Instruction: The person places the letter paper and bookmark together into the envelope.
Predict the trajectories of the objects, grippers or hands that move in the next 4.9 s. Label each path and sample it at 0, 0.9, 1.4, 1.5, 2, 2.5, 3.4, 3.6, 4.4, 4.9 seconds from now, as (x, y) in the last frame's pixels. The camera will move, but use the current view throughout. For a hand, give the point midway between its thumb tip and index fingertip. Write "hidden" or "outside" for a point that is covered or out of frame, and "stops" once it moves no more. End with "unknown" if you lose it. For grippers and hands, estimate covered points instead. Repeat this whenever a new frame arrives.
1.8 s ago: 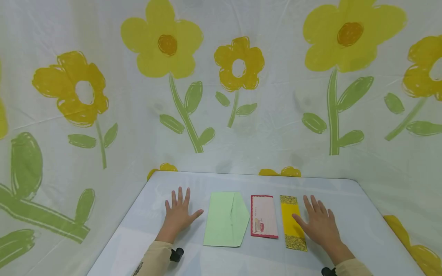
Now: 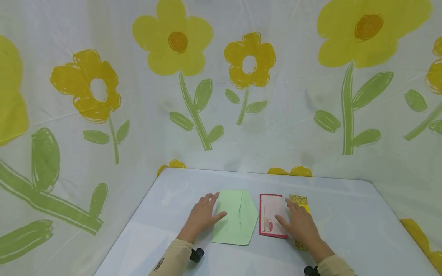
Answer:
left hand: (221, 204) (227, 206) (231, 209) (232, 209) (237, 211) (239, 211) (238, 213) (239, 213) (239, 214) (243, 216)
right hand: (280, 211) (270, 210) (261, 211) (260, 211) (254, 212) (251, 211) stops

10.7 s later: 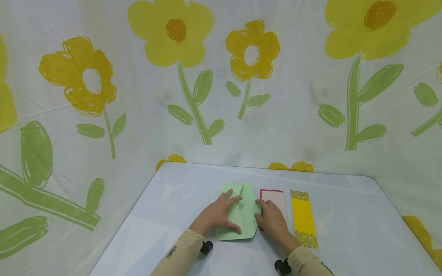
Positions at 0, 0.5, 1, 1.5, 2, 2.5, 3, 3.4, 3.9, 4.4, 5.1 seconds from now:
red-bordered letter paper: (276, 202) (276, 202) (276, 202) (276, 202) (276, 202) (276, 202) (271, 211) stops
right hand: (255, 210) (259, 207) (266, 205) (272, 206) (276, 206) stops

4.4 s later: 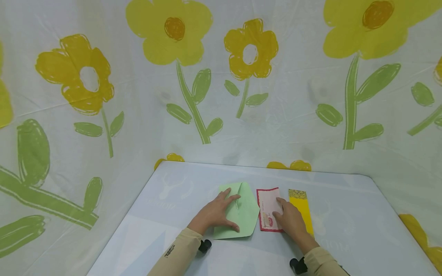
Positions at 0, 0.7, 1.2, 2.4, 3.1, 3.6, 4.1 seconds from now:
red-bordered letter paper: (269, 209) (270, 209) (270, 207) (272, 205) (273, 203) stops
right hand: (275, 208) (276, 207) (277, 205) (279, 202) (279, 199) stops

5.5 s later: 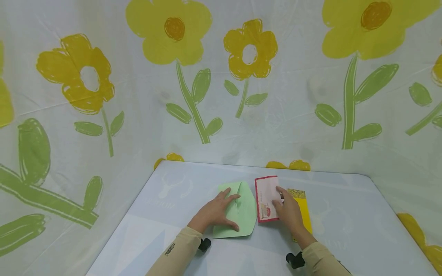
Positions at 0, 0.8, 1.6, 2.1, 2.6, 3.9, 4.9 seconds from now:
red-bordered letter paper: (268, 199) (265, 199) (260, 201) (257, 203) (254, 204) (251, 206) (249, 206)
right hand: (274, 195) (271, 196) (267, 197) (263, 198) (260, 199) (254, 203) (255, 201)

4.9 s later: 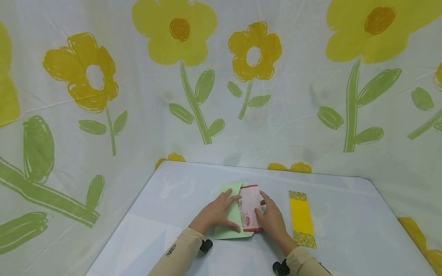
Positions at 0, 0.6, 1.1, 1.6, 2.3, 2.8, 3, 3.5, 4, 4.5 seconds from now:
red-bordered letter paper: (251, 208) (249, 208) (248, 208) (246, 208) (244, 208) (243, 207) stops
right hand: (256, 202) (253, 202) (252, 203) (251, 203) (248, 204) (245, 204) stops

